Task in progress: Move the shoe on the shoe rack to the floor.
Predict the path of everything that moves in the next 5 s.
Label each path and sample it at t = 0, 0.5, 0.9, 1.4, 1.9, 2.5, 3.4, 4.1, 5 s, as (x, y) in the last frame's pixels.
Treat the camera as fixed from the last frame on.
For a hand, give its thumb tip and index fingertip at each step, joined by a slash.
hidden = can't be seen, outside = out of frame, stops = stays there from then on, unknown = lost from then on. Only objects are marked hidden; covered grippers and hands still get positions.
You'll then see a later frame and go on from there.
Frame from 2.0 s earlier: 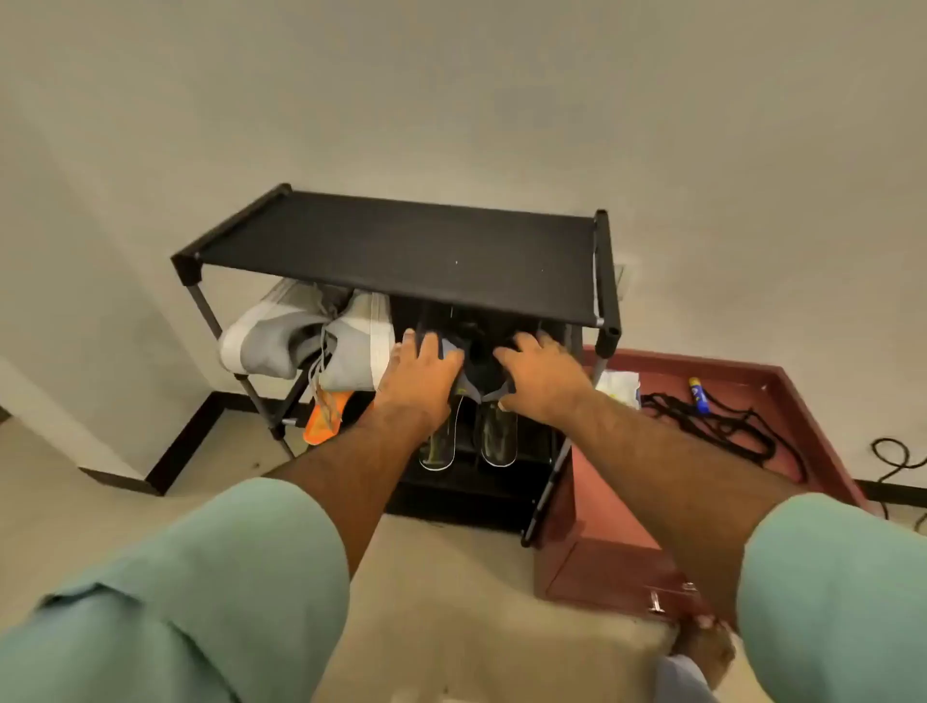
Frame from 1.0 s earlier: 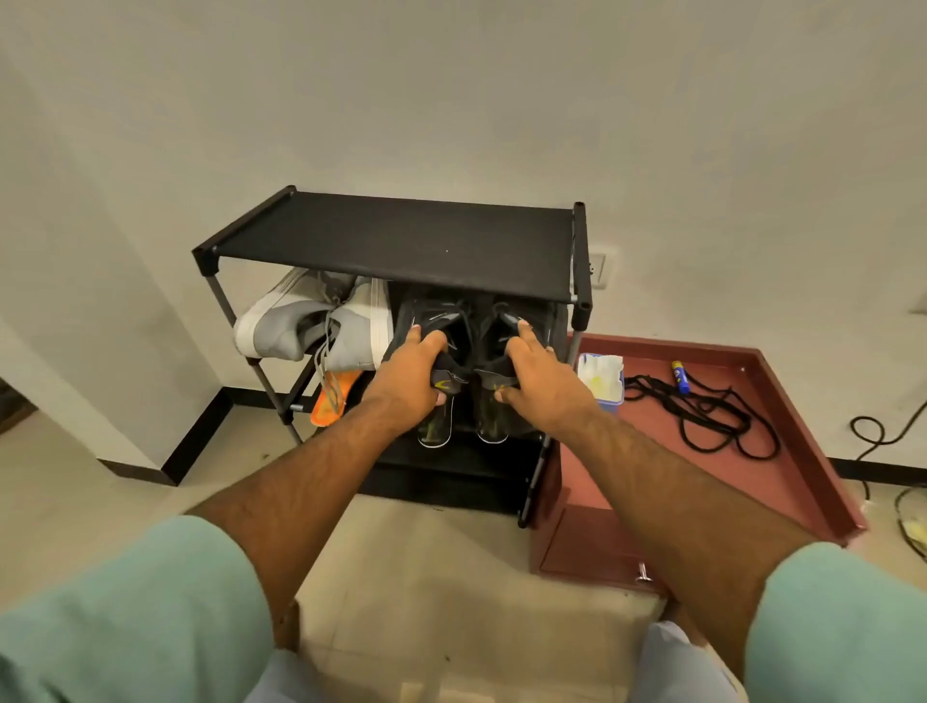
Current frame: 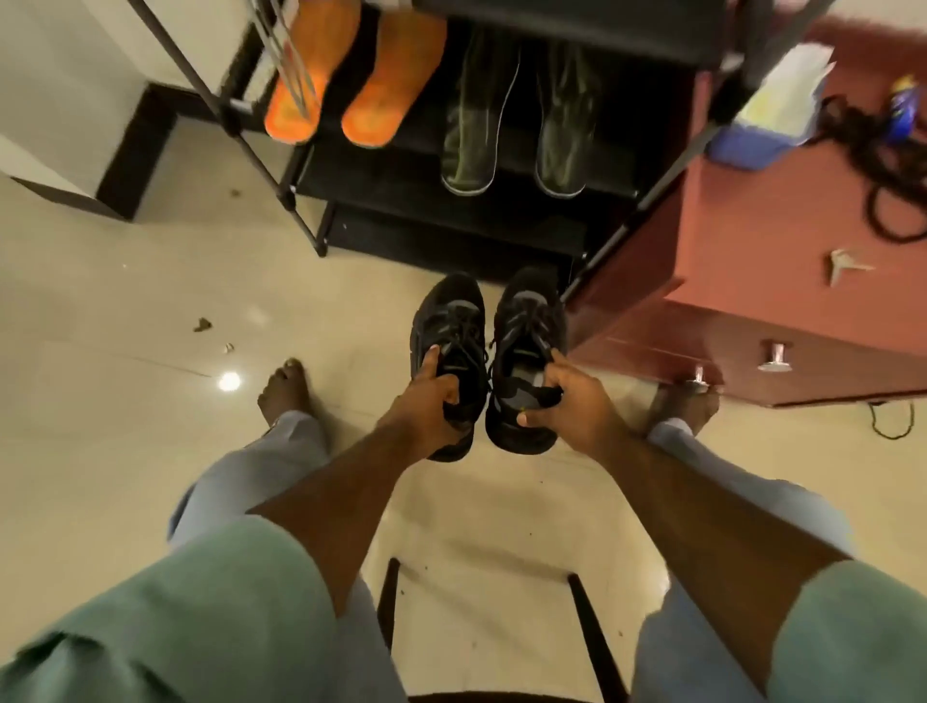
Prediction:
black sneaker: (452, 355) (439, 328) (439, 327) (438, 338) stops
black sneaker: (524, 355) (506, 345) (511, 345) (512, 355) stops
white and grey sneaker: outside outside outside outside outside outside (21, 267) (298, 309) (327, 300)
white and grey sneaker: outside outside outside outside outside outside (205, 252) (346, 326) (368, 314)
left hand: (457, 428)/(453, 403) (444, 395)/(443, 368) (430, 410)/(437, 370) (441, 363)/(437, 303) (243, 98)/outside outside (195, 386)/(172, 363) (309, 360)/(304, 355) (323, 366)/(322, 349)
right hand: (522, 422)/(539, 398) (504, 408)/(518, 395) (512, 420)/(516, 403) (486, 346)/(473, 318) (282, 28)/(280, 1) outside (232, 399)/(237, 307) (362, 367)/(367, 351) (378, 379)/(369, 366)

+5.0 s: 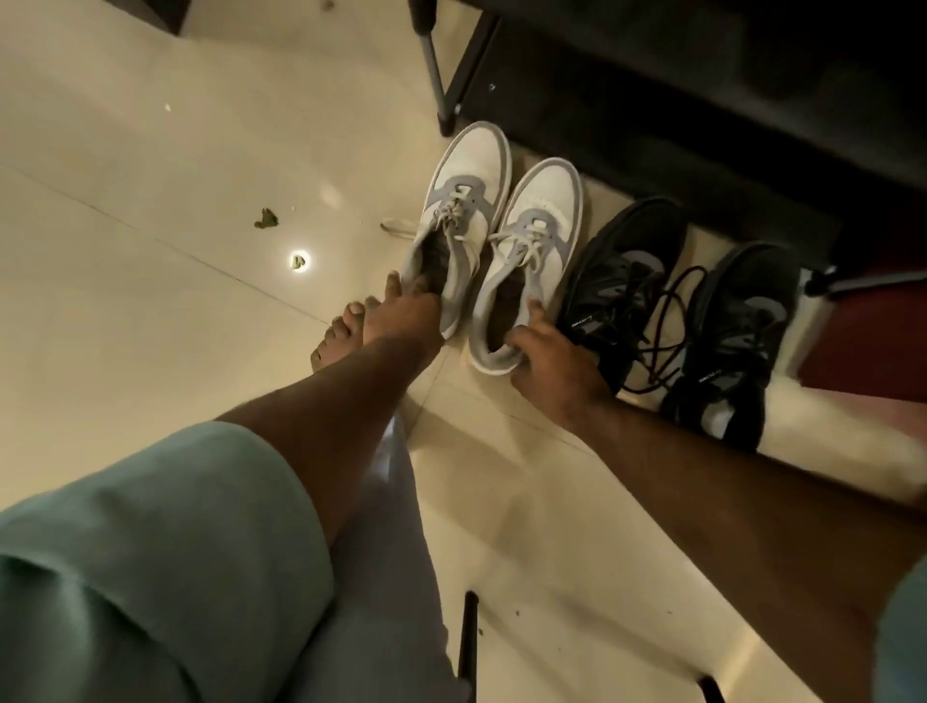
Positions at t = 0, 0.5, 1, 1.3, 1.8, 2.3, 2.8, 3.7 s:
white and grey sneaker: (456, 220) (464, 248) stops
white and grey sneaker: (524, 261) (527, 285) stops
dark green insole: outside outside outside outside hidden (616, 527) (572, 503) (573, 515)
dark green insole: outside outside outside outside outside (678, 518) (629, 514) (637, 500)
left hand: (435, 331)/(436, 299) outside outside outside unknown
right hand: (519, 371)/(507, 345) outside outside outside unknown

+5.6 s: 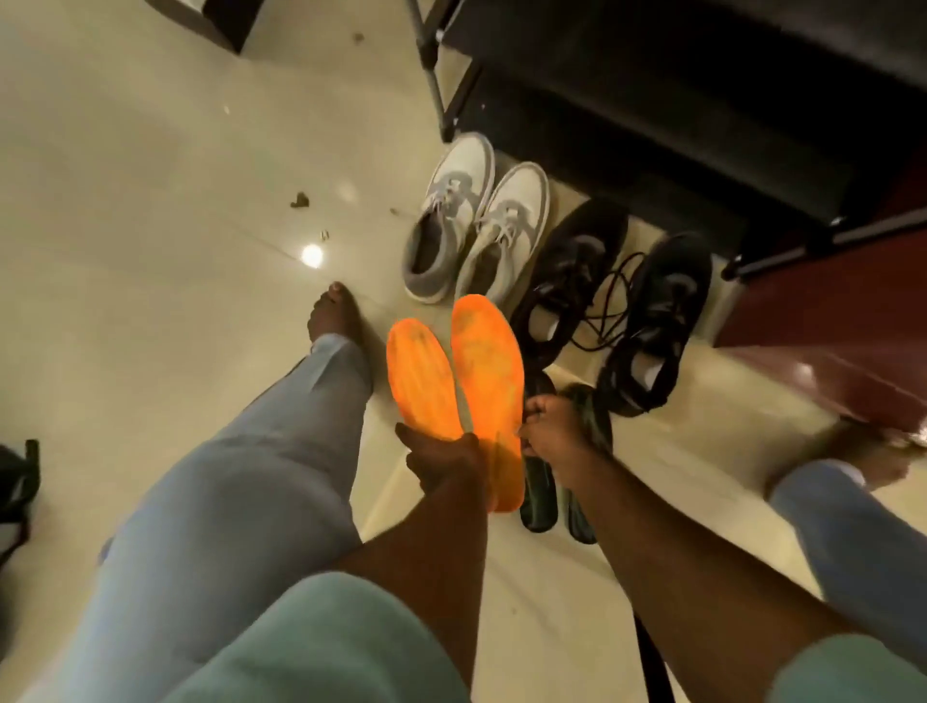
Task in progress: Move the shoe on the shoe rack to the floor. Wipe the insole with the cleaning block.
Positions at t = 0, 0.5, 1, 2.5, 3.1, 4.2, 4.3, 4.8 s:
dark green insole: (589, 428) (589, 428) (589, 428) (589, 428) (589, 428) (589, 428) (590, 459) (676, 473)
orange insole: (491, 394) (484, 412) (474, 362) stops
yellow-white cleaning block: hidden hidden hidden outside outside (652, 371) (645, 368) (737, 352)
right hand: (526, 434)/(520, 425) (508, 451)/(501, 439) (517, 431)/(514, 423) outside outside (645, 368)/(649, 355) (636, 365)/(639, 352) (724, 343)/(736, 315)

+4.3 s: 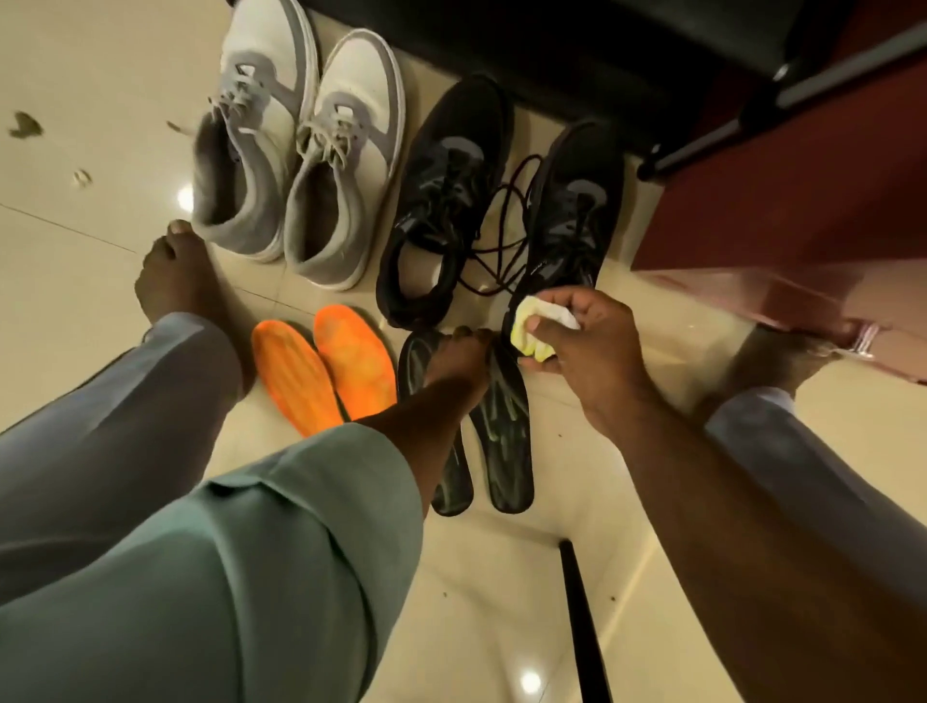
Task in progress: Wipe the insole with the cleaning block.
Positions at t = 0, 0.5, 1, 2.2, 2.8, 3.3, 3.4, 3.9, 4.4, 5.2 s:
dark green insole: (504, 425) (581, 548) hidden (620, 620) outside outside outside outside outside outside
yellow-white cleaning block: (540, 326) (643, 346) hidden (556, 220) hidden hidden hidden hidden outside hidden
left hand: (480, 361)/(488, 338) (514, 361)/(519, 382) unknown
right hand: (529, 323)/(530, 305) (619, 331)/(636, 273) unknown

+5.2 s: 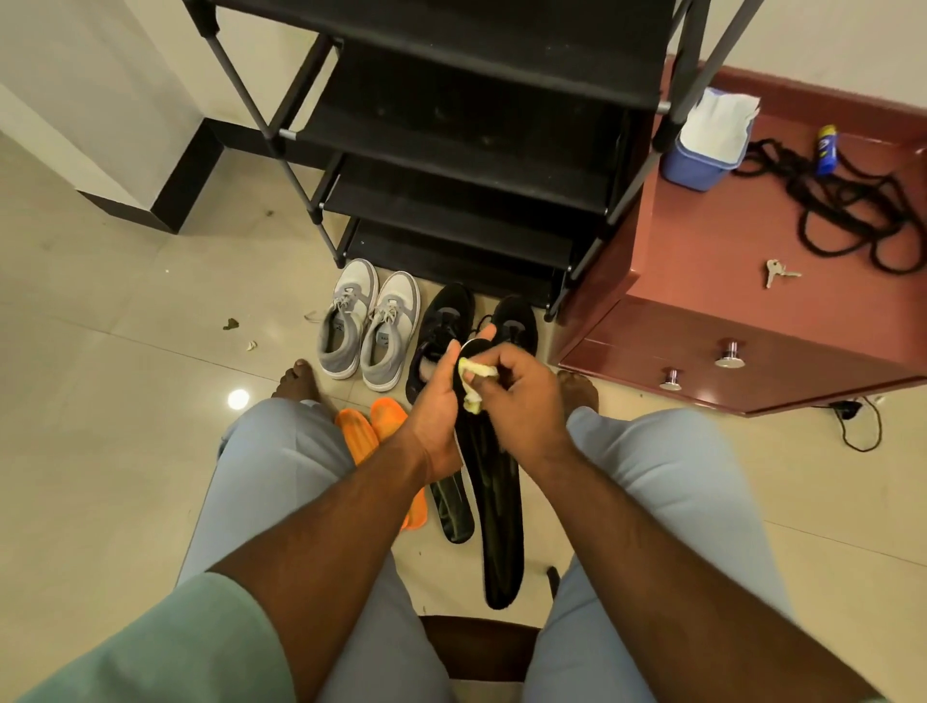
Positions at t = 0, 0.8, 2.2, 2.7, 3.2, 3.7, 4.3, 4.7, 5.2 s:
dark green insole: (492, 473) (496, 465) (485, 448) (475, 430) (477, 430) (470, 434) (489, 446) (481, 444) (479, 452)
yellow-white cleaning block: (475, 381) (456, 377) (463, 341) (469, 367) (465, 372) (452, 384) (456, 329) (445, 366) (446, 400)
left hand: (457, 344)/(494, 335) (432, 327)/(468, 316) (426, 327)/(485, 332) (398, 315)/(447, 308) (401, 316)/(449, 309) (396, 316)/(446, 306) (424, 323)/(483, 328) (411, 316)/(458, 308) (413, 320)/(460, 315)
right hand: (472, 377)/(465, 366) (459, 379)/(447, 369) (475, 344)/(456, 332) (466, 390)/(460, 355) (478, 378)/(458, 366) (469, 388)/(448, 374) (466, 337)/(460, 334) (451, 378)/(447, 364) (460, 401)/(447, 396)

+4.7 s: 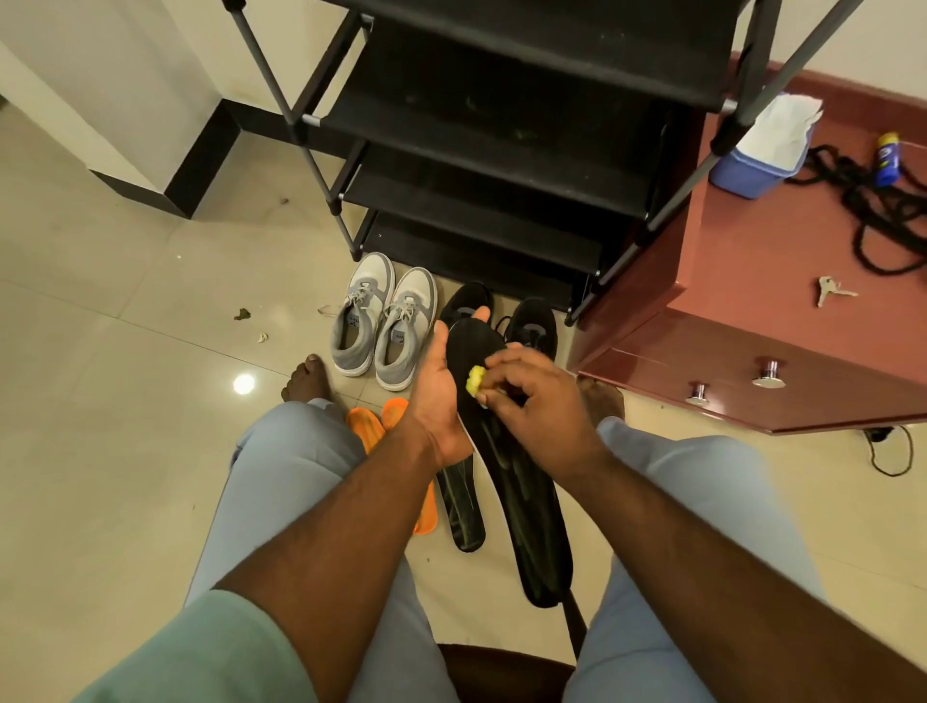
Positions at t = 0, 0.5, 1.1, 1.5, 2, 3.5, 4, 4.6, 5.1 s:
dark green insole: (510, 464) (506, 473) (509, 473) (490, 454) (495, 442) (494, 443) (491, 450) (498, 440) (497, 438)
yellow-white cleaning block: (477, 381) (476, 417) (475, 403) (491, 414) (502, 394) (492, 398) (479, 415) (501, 396) (503, 389)
left hand: (440, 324)/(490, 317) (442, 328)/(491, 324) (453, 328)/(498, 322) (441, 326)/(492, 328) (420, 323)/(477, 323) (413, 323)/(470, 316) (420, 324)/(477, 321) (425, 326)/(479, 320) (433, 329)/(490, 326)
right hand: (482, 394)/(479, 378) (491, 419)/(478, 413) (493, 406)/(476, 400) (508, 416)/(493, 413) (514, 394)/(504, 392) (509, 404)/(491, 399) (494, 420)/(470, 402) (515, 397)/(495, 381) (507, 389)/(492, 376)

